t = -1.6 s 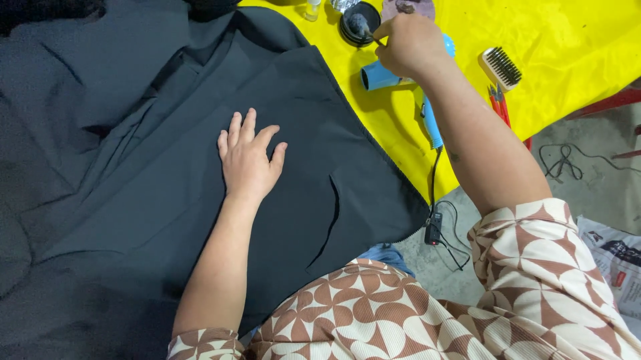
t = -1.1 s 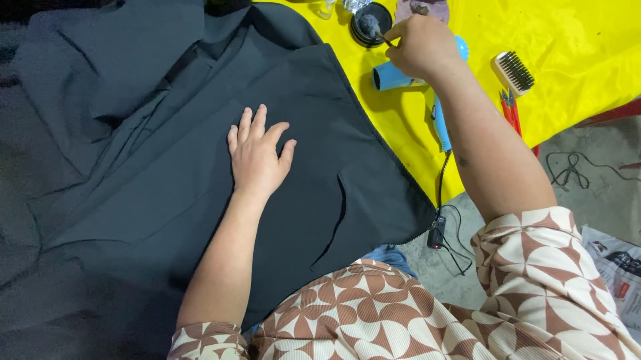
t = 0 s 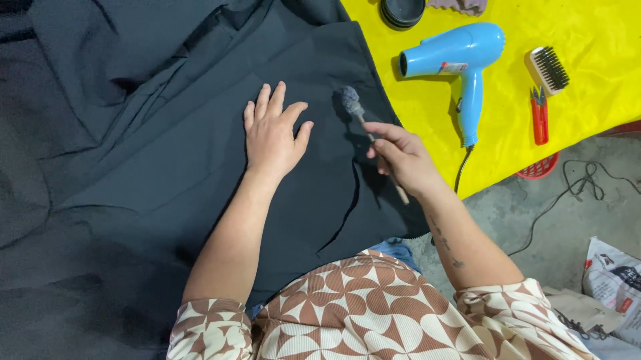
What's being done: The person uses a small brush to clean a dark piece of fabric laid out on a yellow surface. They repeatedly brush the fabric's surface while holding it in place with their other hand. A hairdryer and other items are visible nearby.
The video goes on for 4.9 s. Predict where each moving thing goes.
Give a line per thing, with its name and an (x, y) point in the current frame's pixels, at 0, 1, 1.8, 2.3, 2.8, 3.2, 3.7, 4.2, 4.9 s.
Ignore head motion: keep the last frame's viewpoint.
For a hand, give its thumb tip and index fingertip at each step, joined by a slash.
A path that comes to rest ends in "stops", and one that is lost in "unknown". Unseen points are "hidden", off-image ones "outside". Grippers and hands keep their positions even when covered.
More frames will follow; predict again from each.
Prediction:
small brush with blue-gray padded head: (368, 132) (369, 122) (364, 126) (377, 116) (380, 119) (348, 134) (357, 124) (374, 117) (351, 126)
right hand: (378, 143)/(368, 123) (377, 135)/(369, 115) (373, 141)/(364, 119) (384, 128)/(375, 111) (384, 130)/(376, 110) (358, 145)/(350, 127) (365, 136)/(359, 117) (377, 134)/(371, 112) (359, 138)/(352, 120)

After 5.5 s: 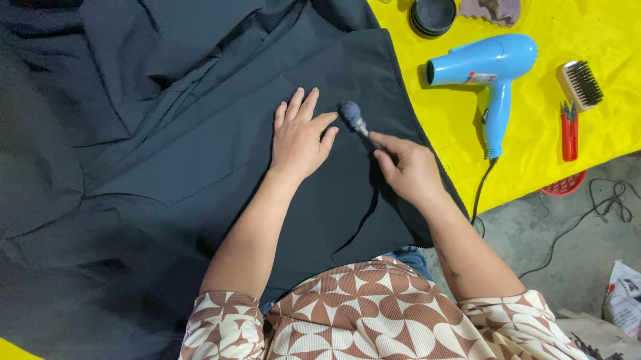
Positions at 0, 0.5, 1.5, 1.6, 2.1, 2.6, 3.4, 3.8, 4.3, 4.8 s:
small brush with blue-gray padded head: (370, 139) (372, 139) (394, 127) (371, 141) (388, 131) (397, 127) (365, 142) (382, 133) (399, 126) (405, 122)
right hand: (379, 151)/(371, 132) (381, 151)/(374, 132) (398, 138)/(392, 118) (381, 152)/(373, 133) (396, 143)/(389, 121) (401, 141)/(394, 121) (375, 158)/(368, 138) (389, 148)/(383, 127) (403, 143)/(397, 123) (409, 141)/(404, 119)

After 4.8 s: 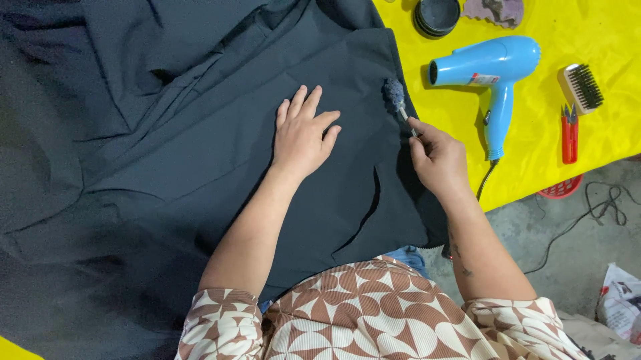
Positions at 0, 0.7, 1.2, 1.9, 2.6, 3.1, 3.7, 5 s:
small brush with blue-gray padded head: (408, 121) (391, 131) (405, 122) (381, 136) (376, 138) (371, 141) (377, 133) (402, 121)
right hand: (411, 140)/(406, 118) (400, 146)/(392, 124) (410, 139)/(404, 118) (392, 148)/(384, 129) (387, 151)/(379, 132) (381, 155)/(373, 136) (389, 146)/(380, 129) (407, 138)/(400, 117)

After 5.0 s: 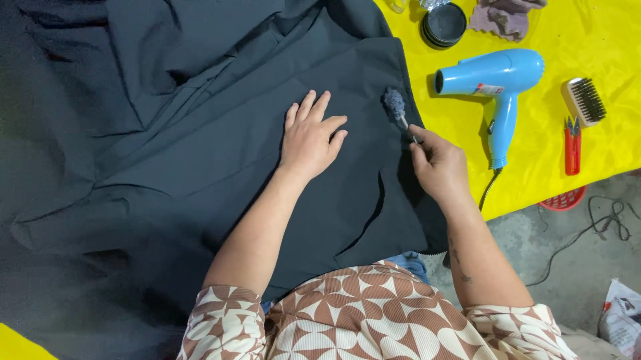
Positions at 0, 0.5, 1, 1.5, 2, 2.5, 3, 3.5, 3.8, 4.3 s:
small brush with blue-gray padded head: (408, 128) (399, 133) (402, 135) (393, 136) (377, 146) (378, 149) (393, 141) (400, 131) (395, 136) (386, 139)
left hand: (343, 132)/(343, 121) (343, 133)/(344, 121) (343, 133)/(343, 121) (338, 133)/(340, 124) (337, 133)/(334, 133) (338, 134)/(333, 133) (341, 134)/(336, 126) (342, 131)/(340, 123) stops
right hand: (412, 145)/(406, 124) (405, 148)/(398, 129) (408, 147)/(402, 129) (400, 150)/(397, 135) (386, 159)/(383, 148) (387, 163)/(386, 153) (397, 154)/(396, 144) (404, 150)/(400, 127) (397, 151)/(392, 129) (390, 152)/(386, 132)

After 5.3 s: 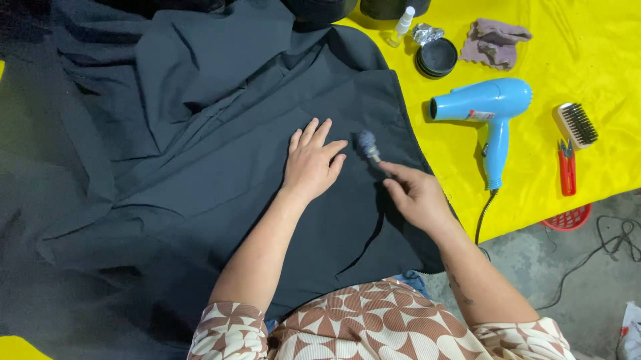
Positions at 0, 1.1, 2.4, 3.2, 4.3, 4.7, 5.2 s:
small brush with blue-gray padded head: (382, 167) (404, 158) (371, 169) (398, 157) (408, 155) (374, 165) (371, 166)
right hand: (387, 180)/(381, 163) (403, 169)/(398, 151) (377, 181)/(370, 164) (399, 169)/(393, 150) (408, 168)/(402, 149) (382, 178)/(374, 162) (378, 181)/(371, 164)

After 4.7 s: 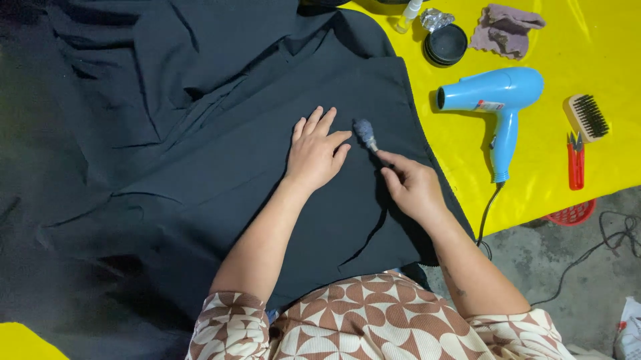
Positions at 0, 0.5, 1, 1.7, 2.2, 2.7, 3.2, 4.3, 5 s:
small brush with blue-gray padded head: (379, 156) (375, 157) (386, 156) (378, 159) (382, 160) (398, 149) (403, 146) (387, 154) (380, 157)
right hand: (387, 170)/(379, 153) (383, 173)/(376, 155) (391, 167)/(384, 148) (384, 173)/(377, 156) (390, 171)/(382, 153) (404, 161)/(398, 143) (406, 160)/(400, 141) (395, 167)/(387, 149) (388, 169)/(380, 152)

